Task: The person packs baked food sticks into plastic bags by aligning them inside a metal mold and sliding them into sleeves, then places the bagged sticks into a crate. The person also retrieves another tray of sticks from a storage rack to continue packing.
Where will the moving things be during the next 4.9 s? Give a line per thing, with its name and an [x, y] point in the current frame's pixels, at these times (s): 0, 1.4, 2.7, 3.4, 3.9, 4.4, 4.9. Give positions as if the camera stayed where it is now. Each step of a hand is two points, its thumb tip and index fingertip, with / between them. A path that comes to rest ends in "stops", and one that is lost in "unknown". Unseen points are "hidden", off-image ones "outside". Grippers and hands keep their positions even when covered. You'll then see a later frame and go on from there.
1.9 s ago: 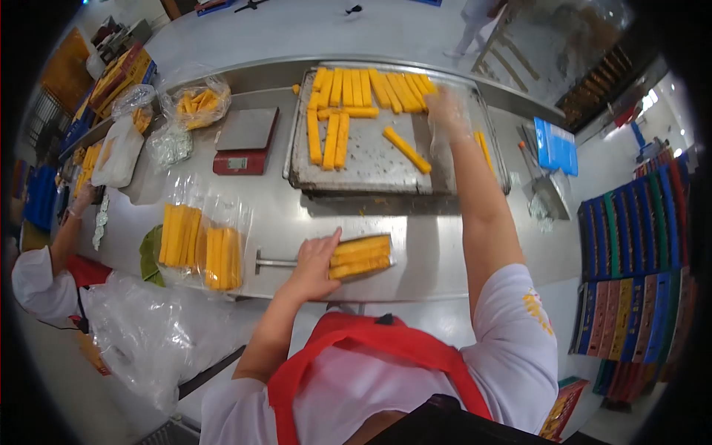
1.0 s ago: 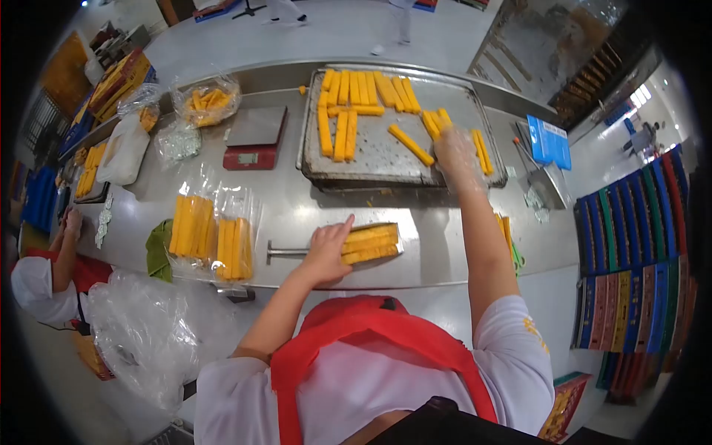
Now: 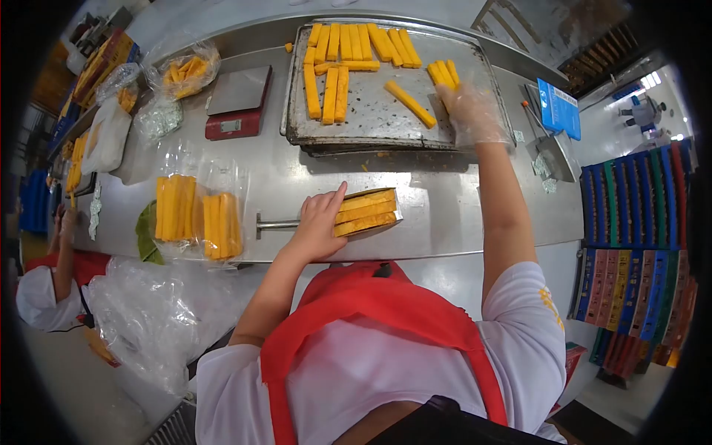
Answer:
metal mold with handle: [365, 211] [368, 205] [371, 204] [384, 210] stops
bunch of yellow baked sticks: [445, 78] [372, 205] hidden hidden hidden hidden hidden
bunch of yellow baked sticks: [399, 48] [397, 46] [374, 205] [387, 203] stops
small white sachet: hidden hidden hidden hidden [525, 156] [401, 219] [213, 307]
left hand: [341, 237]/[343, 184] [347, 228]/[344, 171] [352, 221]/[376, 165] [295, 286]/[279, 260] [283, 382]/[280, 384] [146, 327]/[141, 326] [150, 329]/[150, 328]
right hand: [450, 94]/[461, 88] [409, 61]/[423, 48] [397, 234]/[391, 215] [511, 135]/[513, 131] [528, 146]/[532, 137] [421, 246]/[417, 247] [222, 314]/[225, 314]

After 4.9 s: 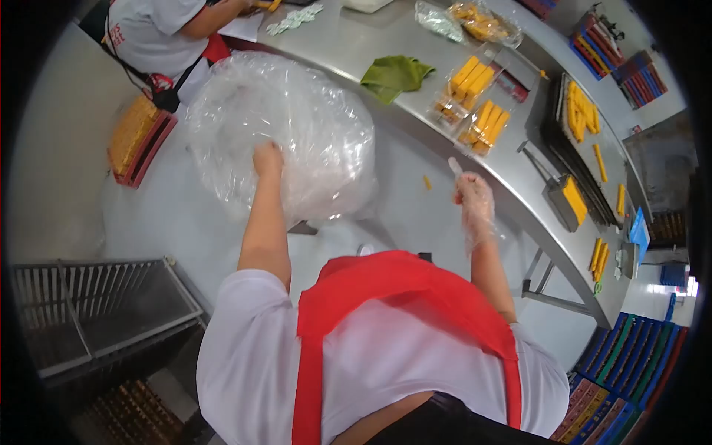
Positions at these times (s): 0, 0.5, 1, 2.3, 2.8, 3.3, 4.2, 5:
metal mold with handle: [564, 205] [564, 205] [564, 205] [564, 205] [564, 205] [564, 205] [573, 232] [554, 206]
bunch of yellow baked sticks: [575, 199] [575, 199] [575, 199] [575, 199] [575, 199] [575, 199] [586, 234] [564, 206]
clear plastic sleeve bag: [268, 145] [460, 171] [564, 223] [480, 209] [490, 215] [494, 196] [571, 193] [565, 207]
small white sachet: [455, 167] hidden hidden [571, 220] [564, 198] [557, 179] hidden hidden
left hand: [273, 145]/[270, 145] [445, 169]/[468, 161] [506, 193]/[529, 192] [478, 202]/[486, 179] [484, 235]/[497, 207] [482, 205]/[498, 169] [556, 188]/[571, 176] [580, 250]/[591, 238]
right hand: [460, 178]/[460, 181] [451, 183]/[448, 154] [591, 224]/[586, 226] [571, 233]/[565, 226] [494, 230]/[491, 222] [554, 185]/[548, 181] [587, 256]/[578, 254] [571, 233]/[569, 232]

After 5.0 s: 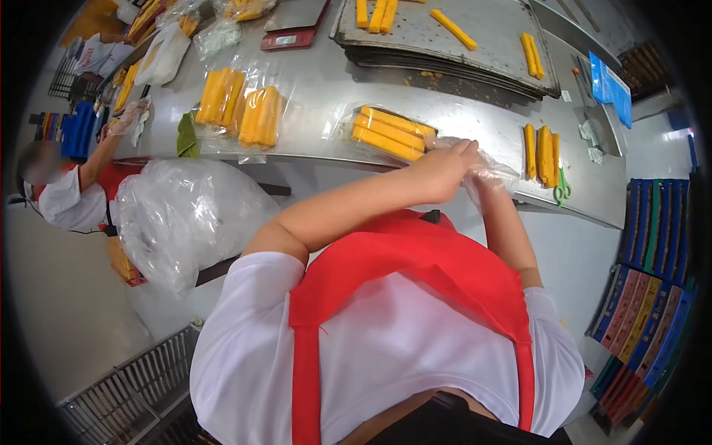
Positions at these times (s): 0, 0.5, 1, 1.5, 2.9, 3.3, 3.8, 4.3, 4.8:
metal mold with handle: [392, 136] [413, 137] [443, 138] [445, 131] [438, 136] stops
bunch of yellow baked sticks: [390, 132] [378, 131] [343, 129] [272, 6] [291, 11] stops
clear plastic sleeve bag: [389, 133] [379, 134] [361, 131] [281, 2] [294, 10] stops
single yellow baked stick: [528, 56] [528, 56] [528, 56] [528, 56] [528, 56] [528, 56] [525, 48] outside outside
left hand: [451, 176]/[471, 147] [367, 151]/[382, 103] [370, 149]/[390, 99] [275, 7]/outside [124, 104]/[90, 92] [146, 80]/[113, 64] [152, 85]/[119, 69] [165, 78]/[134, 61] [140, 142]/[111, 130]
right hand: [426, 159]/[432, 156] [432, 127]/[459, 114] [490, 133]/[493, 116] [487, 117]/[489, 116] [469, 46]/[477, 42] [537, 49]/[543, 51] [534, 65]/[538, 72] outside outside

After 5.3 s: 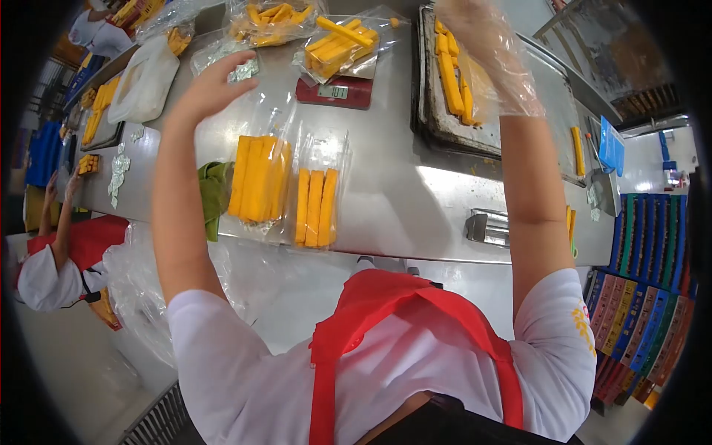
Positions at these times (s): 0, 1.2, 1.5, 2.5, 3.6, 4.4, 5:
bunch of yellow baked sticks: [339, 50] [339, 50] [329, 53] [422, 210] [448, 320] [327, 225] hidden
clear plastic sleeve bag: [344, 48] [344, 48] [332, 51] [441, 204] [456, 315] [327, 215] [313, 203]
single yellow baked stick: [345, 31] [352, 27] [335, 27] [589, 208] [477, 360] hidden hidden
left hand: [253, 83]/[251, 54] [211, 36]/[217, 23] [311, 70]/[301, 30] [418, 247]/[435, 192] [447, 341]/[458, 315] [342, 262]/[311, 241] [234, 151]/[259, 154]
right hand: [443, 2]/[452, 4] [394, 20]/[390, 24] [360, 34]/[355, 30] [609, 221]/[609, 213] [520, 360]/[511, 343] [423, 262]/[415, 245] [338, 239]/[351, 205]

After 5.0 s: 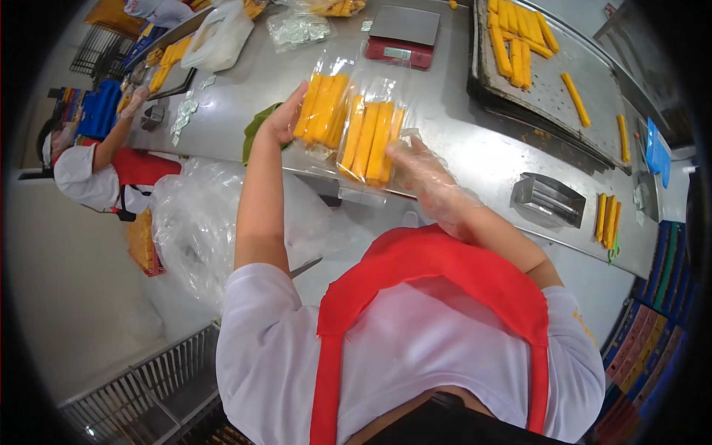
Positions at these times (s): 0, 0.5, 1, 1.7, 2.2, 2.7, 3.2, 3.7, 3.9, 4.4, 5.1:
clear plastic sleeve bag: [373, 133] [414, 152] [430, 144] [431, 127] hidden hidden hidden hidden hidden hidden hidden
stack of bagged yellow sticks: [323, 109] [367, 162] [374, 149] [373, 132] [377, 112] [441, 152] [539, 375] [539, 426] [529, 438] outside [461, 432]
stack of bagged yellow sticks: [370, 145] [415, 172] [421, 160] [418, 150] [394, 126] [419, 141] [531, 342] [531, 414] [517, 428] [471, 444] [451, 427]
left hand: [306, 84]/[328, 94] [353, 149]/[370, 151] [358, 123]/[387, 130] [348, 102]/[380, 103] [360, 94]/[375, 91] [446, 102]/[456, 107] [551, 302]/[545, 304] [559, 394]/[544, 398] [547, 418]/[531, 420] [487, 444]/[477, 442] [465, 428]/[464, 422]
right hand: [393, 144]/[408, 137] [425, 149]/[417, 138] [433, 143]/[419, 150] [425, 138]/[420, 117] [403, 172]/[427, 100] [446, 196]/[488, 165] [493, 377]/[550, 379] [521, 421]/[537, 421] [515, 425]/[515, 430] outside [449, 428]/[442, 428]

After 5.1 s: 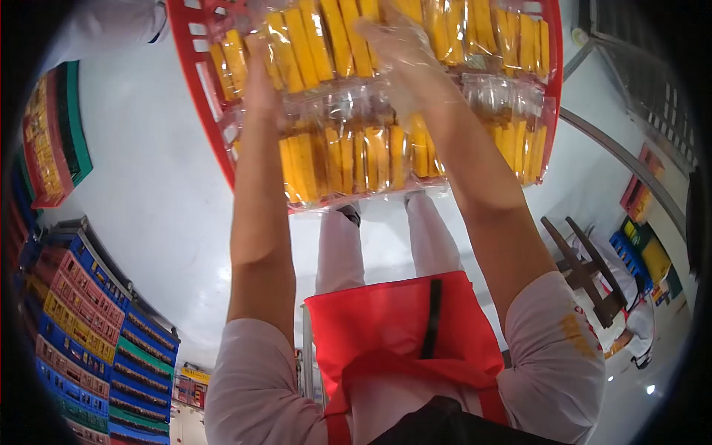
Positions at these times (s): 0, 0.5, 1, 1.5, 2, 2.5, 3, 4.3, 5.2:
metal mold with handle: [454, 422] [454, 422] [454, 422] [454, 422] [454, 422] [454, 422] [478, 414] [497, 405] [488, 406]
stack of bagged yellow sticks: [298, 47] [186, 107] [188, 95] [191, 125] hidden hidden hidden hidden hidden
stack of bagged yellow sticks: [350, 33] [243, 73] [238, 71] [267, 88] hidden hidden hidden hidden hidden
bunch of yellow baked sticks: [454, 429] [454, 429] [454, 429] [454, 429] [454, 429] [454, 429] [454, 429] [453, 432] [473, 419]
left hand: [257, 38]/[264, 39] [201, 102]/[200, 86] [223, 103]/[192, 80] [315, 393]/[308, 388] [513, 366]/[514, 365] [549, 352]/[549, 351] [491, 421]/[489, 410] [508, 407]/[507, 406] [502, 406]/[494, 413]
right hand: [354, 24]/outside [259, 67]/[258, 42] [296, 98]/[299, 83] [468, 226]/[470, 202] [475, 257]/[465, 241] [400, 433]/[401, 430] [472, 424]/[465, 424] [456, 431]/[452, 433] [466, 427]/[466, 421]

